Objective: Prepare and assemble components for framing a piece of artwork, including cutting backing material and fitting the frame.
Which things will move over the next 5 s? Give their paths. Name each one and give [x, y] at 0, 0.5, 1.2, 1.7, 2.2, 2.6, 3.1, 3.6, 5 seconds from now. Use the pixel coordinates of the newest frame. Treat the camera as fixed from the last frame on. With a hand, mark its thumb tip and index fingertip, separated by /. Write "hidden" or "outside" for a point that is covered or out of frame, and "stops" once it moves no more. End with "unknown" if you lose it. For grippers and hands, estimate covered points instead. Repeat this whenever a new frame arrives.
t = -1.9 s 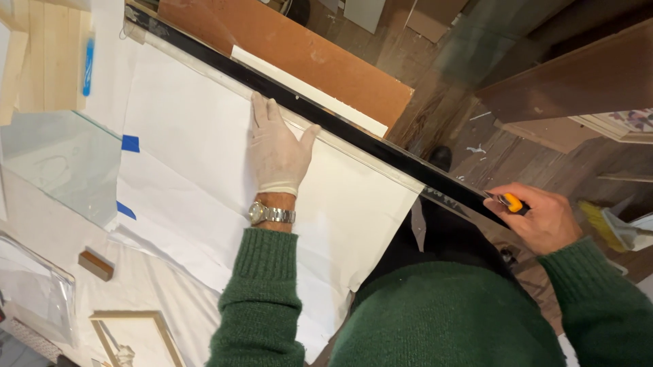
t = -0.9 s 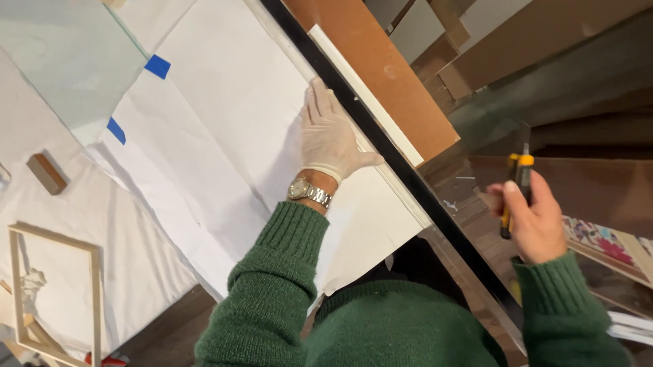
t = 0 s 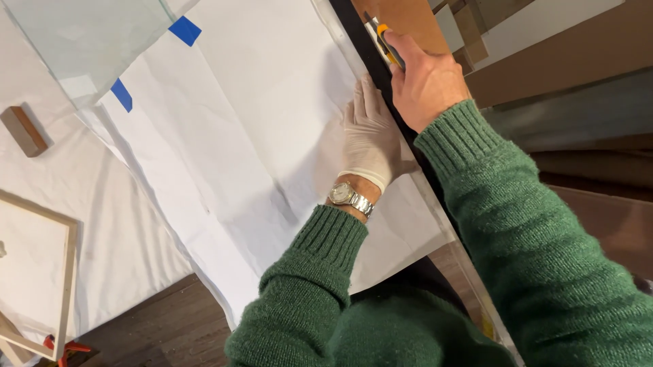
yellow and black utility knife: [387, 44] [390, 42] [435, 121] [476, 202] [485, 227] [499, 208] [400, 55] [389, 43] [445, 137]
long black straightedge: [410, 138] [413, 133] [427, 160] [434, 170] [432, 170] [432, 171] [419, 151] [420, 145] [431, 163]
right hand: [395, 70]/[390, 34] [401, 64]/[392, 34] [439, 140]/[436, 114] [481, 225]/[477, 196] [491, 249]/[489, 222] [501, 229]/[501, 195] [406, 79]/[403, 45] [399, 62]/[393, 34] [449, 156]/[447, 128]

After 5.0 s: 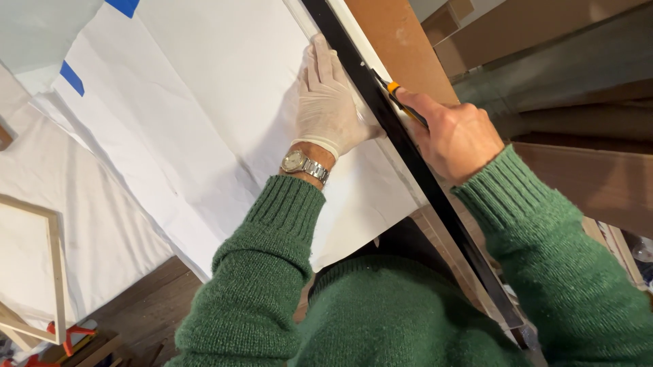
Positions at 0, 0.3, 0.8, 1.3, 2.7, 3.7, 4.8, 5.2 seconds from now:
yellow and black utility knife: [403, 102] [425, 134] [450, 175] [475, 211] outside [467, 178] [494, 86] [529, 82]
long black straightedge: [396, 133] [397, 133] [400, 136] [406, 137] [366, 103] [396, 130] [401, 134] [403, 135]
narrow white board strip: [369, 53] [369, 53] [369, 53] [369, 53] [369, 53] [369, 53] [397, 57] [399, 66]
right hand: [409, 121]/[404, 92] [437, 153]/[428, 124] [457, 195]/[449, 166] [479, 234]/[476, 202] [347, 23]/outside [484, 198]/[475, 159] [456, 125]/[472, 119] [489, 115]/[501, 115]

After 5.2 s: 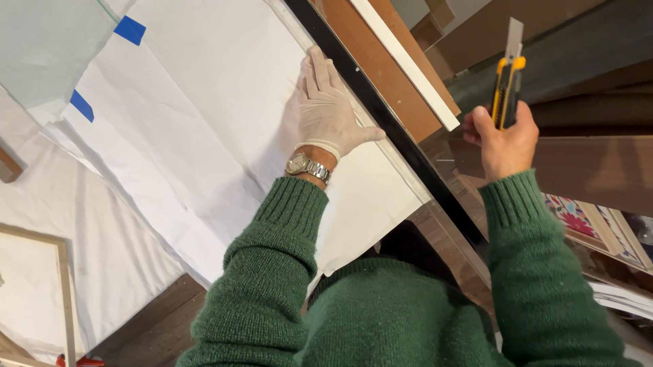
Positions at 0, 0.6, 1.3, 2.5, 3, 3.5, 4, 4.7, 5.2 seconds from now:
yellow and black utility knife: [508, 80] [504, 202] [541, 227] [170, 271] stops
long black straightedge: [398, 138] [393, 161] [339, 292] [139, 231] [124, 233] outside stops
large white paper sheet with blue tape: [233, 133] [233, 133] [233, 133] [233, 133] [314, 126] [270, 167] [234, 201] [124, 305] [142, 286]
mounted photograph of a hand: hidden hidden hidden hidden hidden hidden [339, 123] [334, 114] [384, 90]
left hand: [385, 135]/[323, 57] [384, 126]/[325, 50] [406, 243]/[367, 195] [203, 268]/[207, 272] [229, 288]/[235, 286] [376, 275]/[334, 254] [280, 245]/[288, 232] outside/[131, 351] outside/[106, 349]
right hand: [475, 114]/[486, 113] [478, 219]/[494, 219] [499, 212]/[516, 212] [253, 243]/[256, 226] [535, 131]/[551, 122] [448, 167]/[441, 158] [391, 167]/[383, 161] [442, 62]/[436, 82] [504, 104]/[491, 117]

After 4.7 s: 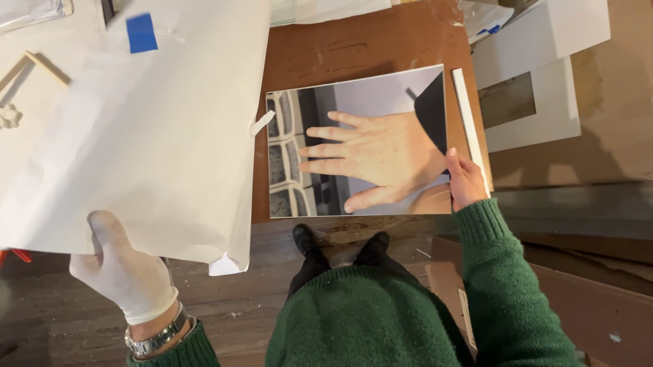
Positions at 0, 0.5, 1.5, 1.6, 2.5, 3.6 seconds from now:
large white paper sheet with blue tape: [153, 143] [168, 142] [165, 132] [165, 127] [181, 128] [256, 58]
mounted photograph of a hand: [359, 143] [406, 147] [390, 150] [388, 151] [388, 153] [397, 153]
left hand: [98, 210]/[113, 190] [68, 194]/[89, 174] [70, 187]/[90, 172] [75, 186]/[90, 170] [102, 175]/[122, 173] [299, 159]/[317, 143]
right hand: [452, 151]/[440, 163] [478, 200]/[465, 204] [445, 214]/[436, 223] [442, 214]/[434, 225] [423, 221]/[415, 222] [481, 246]/[458, 222]

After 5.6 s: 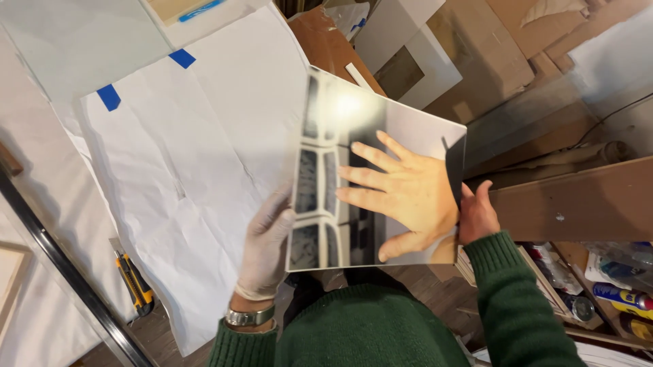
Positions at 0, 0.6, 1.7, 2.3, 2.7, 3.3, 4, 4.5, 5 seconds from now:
mounted photograph of a hand: [375, 178] [320, 190] [250, 209] [251, 207] [246, 217] [240, 221] [194, 236] stops
left hand: [290, 214]/[296, 185] [229, 250]/[225, 217] [165, 284]/[162, 250] [189, 290]/[182, 262] [200, 285]/[196, 270] [206, 283]/[201, 277] outside outside [28, 310]/[7, 300]
right hand: [492, 174]/[437, 172] [456, 142]/[405, 150] [426, 124]/[374, 147] [411, 135]/[372, 147] [378, 140]/[351, 153] [352, 137]/[335, 151] [317, 195]/[315, 192] [244, 305]/[242, 298] [205, 243]/[198, 235]

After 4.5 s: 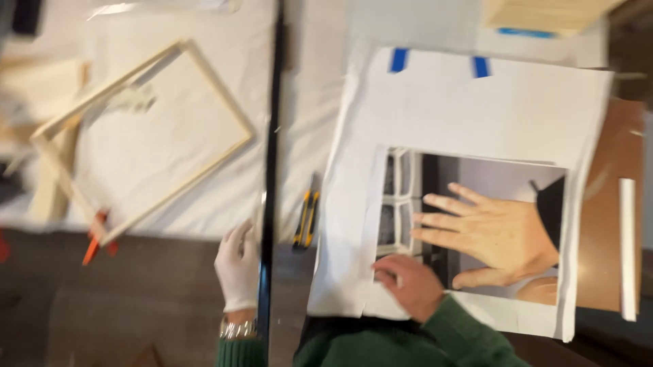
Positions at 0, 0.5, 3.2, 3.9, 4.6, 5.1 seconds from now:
small brown sanding block: [289, 49] [289, 49] outside outside outside outside
small white paper sheet: hidden hidden [254, 257] outside outside outside
left hand: [250, 229]/[249, 219] [260, 132]/[258, 114] [236, 235]/[239, 207] outside outside outside
right hand: [380, 273]/[378, 264] [411, 205]/[409, 193] [389, 350]/outside outside outside outside

